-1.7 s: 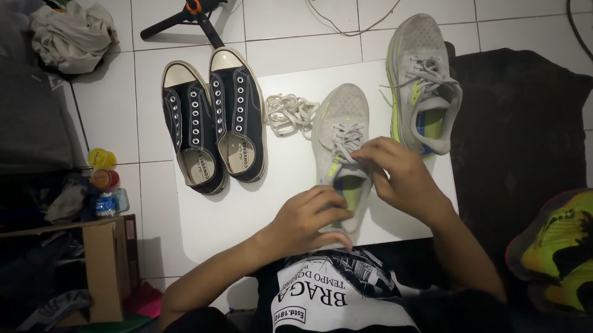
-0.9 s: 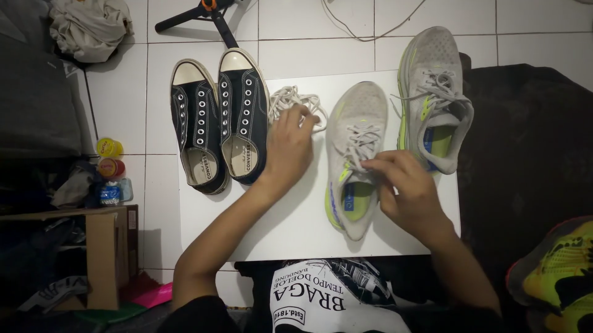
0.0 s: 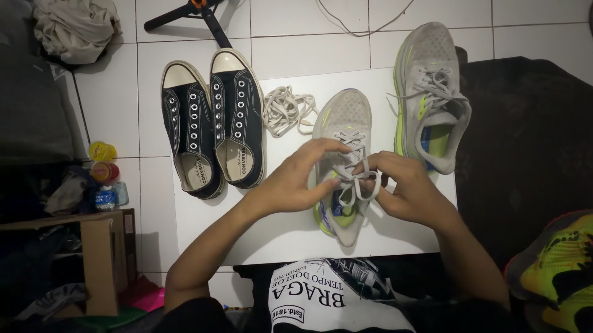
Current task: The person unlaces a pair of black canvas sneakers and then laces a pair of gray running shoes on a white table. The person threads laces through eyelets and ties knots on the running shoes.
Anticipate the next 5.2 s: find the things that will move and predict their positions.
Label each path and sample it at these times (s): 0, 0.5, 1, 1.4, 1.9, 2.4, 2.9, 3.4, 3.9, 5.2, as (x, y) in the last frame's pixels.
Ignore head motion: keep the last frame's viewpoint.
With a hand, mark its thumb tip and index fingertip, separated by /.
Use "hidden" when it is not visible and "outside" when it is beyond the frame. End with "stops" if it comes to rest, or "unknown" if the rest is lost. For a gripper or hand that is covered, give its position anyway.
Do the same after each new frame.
gray running shoe with neon green trim: (341, 165) (335, 174) (333, 173) (331, 175) (333, 178) (332, 180) (331, 183) (334, 183) (337, 180) (331, 178)
light gray shoelace: (355, 173) (347, 175) (347, 169) (340, 174) (340, 173) (338, 179) (349, 177) (336, 176) (340, 172) (335, 167)
left hand: (332, 183)/(340, 155) (339, 188)/(335, 179) (338, 182)/(334, 178) (342, 181)/(338, 172) (341, 186)/(340, 182) (341, 195)/(336, 187) (331, 194)/(328, 192) (320, 189)/(310, 179) (274, 157)/(265, 154) (324, 168)/(327, 172)
right hand: (366, 183)/(359, 172) (362, 181)/(348, 171) (372, 153)/(378, 141) (355, 178)/(348, 172) (464, 124)/(452, 133) (355, 198)/(365, 193) (439, 166)/(431, 155) (360, 189)/(360, 180) (400, 175)/(403, 161) (347, 200)/(348, 192)

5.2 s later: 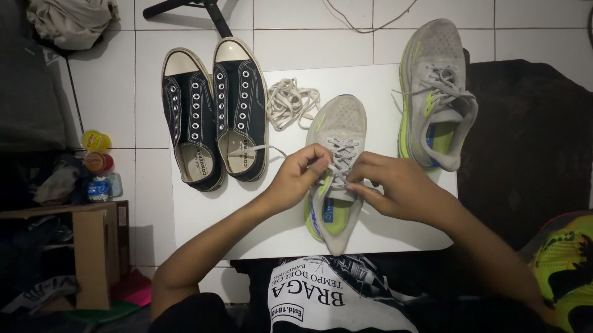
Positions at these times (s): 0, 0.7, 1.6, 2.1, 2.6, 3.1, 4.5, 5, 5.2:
light gray shoelace: (340, 161) (345, 163) (338, 161) (334, 155) (335, 158) (330, 155) (326, 152) (320, 167) (333, 160)
left hand: (328, 161)/(330, 166) (356, 180)/(349, 171) (355, 180)/(353, 161) (348, 165)/(340, 156) (360, 194)/(352, 175) (335, 162)/(331, 161) (327, 148)/(324, 149) (277, 191)/(255, 197) (328, 205)/(316, 190)
right hand: (351, 194)/(352, 186) (360, 170)/(359, 172) (355, 174)/(355, 166) (349, 189)/(347, 175) (354, 172)/(352, 162) (353, 199)/(352, 182) (357, 185)/(353, 175) (372, 179)/(367, 164) (360, 188)/(356, 174)

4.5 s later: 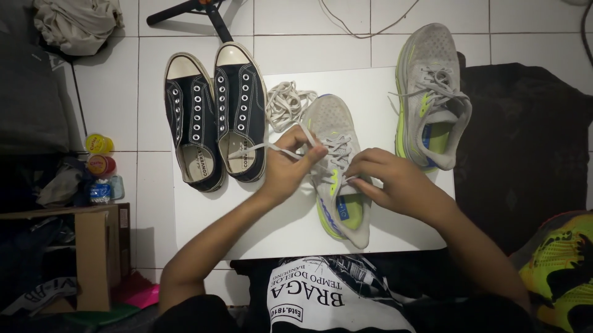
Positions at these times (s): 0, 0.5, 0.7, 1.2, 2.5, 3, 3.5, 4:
light gray shoelace: (322, 153) (315, 167) (328, 160) (348, 159) (348, 167) (355, 172) (354, 179) (364, 159)
left hand: (323, 149)/(321, 150) (273, 190)/(252, 197) (324, 205)/(312, 190) (352, 184)/(348, 175) (350, 194)/(346, 168) (341, 189)/(343, 183) (358, 196)/(354, 166) (341, 187)/(340, 177)
right hand: (354, 185)/(350, 176) (367, 179)/(363, 164) (356, 188)/(352, 175) (376, 167)/(372, 156) (360, 186)/(352, 176) (348, 202)/(347, 170) (349, 197)/(348, 180) (357, 196)/(357, 171)

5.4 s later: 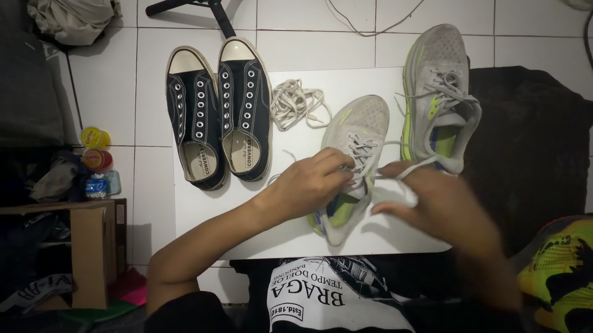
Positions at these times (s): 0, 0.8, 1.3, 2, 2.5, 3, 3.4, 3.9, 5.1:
gray running shoe with neon green trim: (347, 168) (345, 173) (346, 171) (342, 169) (340, 165) (333, 157) (327, 166) (330, 168) (336, 168)
light gray shoelace: (373, 159) (371, 165) (371, 165) (346, 154) (341, 149) (341, 149) (336, 147) (327, 154) (325, 147)
left hand: (346, 186)/(349, 177) (368, 181)/(392, 180) (349, 169)/(355, 163) (332, 142)/(330, 145) (345, 163)/(338, 142) (347, 149)/(340, 147) (350, 163)/(338, 132) (340, 160)/(341, 158) (349, 166)/(347, 161)
right hand: (374, 210)/(379, 173) (391, 187)/(391, 157) (453, 210)/(436, 170) (350, 181)/(352, 169) (355, 153)/(347, 142) (351, 168)/(351, 148) (357, 159)/(352, 150) (346, 175)/(345, 146) (349, 181)/(350, 152)

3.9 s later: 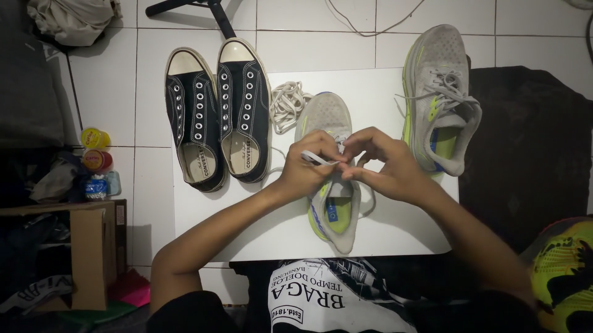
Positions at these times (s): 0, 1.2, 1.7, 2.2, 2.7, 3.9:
gray running shoe with neon green trim: (329, 171) (335, 170) (338, 171) stops
light gray shoelace: (326, 156) (324, 149) stops
left hand: (339, 163)/(340, 160) (348, 169)/(346, 164) (349, 172)/(339, 145) (349, 161)/(339, 157) (348, 156)/(341, 153) (324, 150)/(318, 147)
right hand: (344, 178)/(344, 149) (348, 183)/(348, 155) (348, 168)/(346, 159) (352, 165)/(351, 150) (346, 164)/(350, 156) (365, 182)/(362, 164)

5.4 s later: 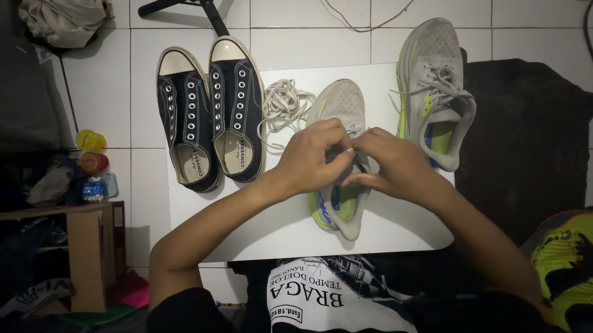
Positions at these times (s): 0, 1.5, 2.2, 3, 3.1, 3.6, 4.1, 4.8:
gray running shoe with neon green trim: (337, 159) (334, 160) (328, 159) (324, 155) (325, 155) (324, 151) (316, 156) (320, 156)
light gray shoelace: (348, 137) (359, 151) (352, 145) (360, 143) (356, 136) (365, 144) (370, 149) (325, 135)
left hand: (351, 154)/(343, 152) (356, 172)/(349, 131) (349, 150)/(342, 134) (336, 147)/(347, 130) (344, 149)/(350, 125) (328, 148)/(330, 135) (335, 167)/(332, 146) (317, 146)/(311, 140)
right hand: (349, 185)/(351, 148) (351, 166)/(344, 154) (338, 167)/(332, 148) (350, 165)/(346, 136) (341, 159)/(338, 135) (348, 157)/(352, 139) (354, 157)/(353, 144) (342, 154)/(339, 147)

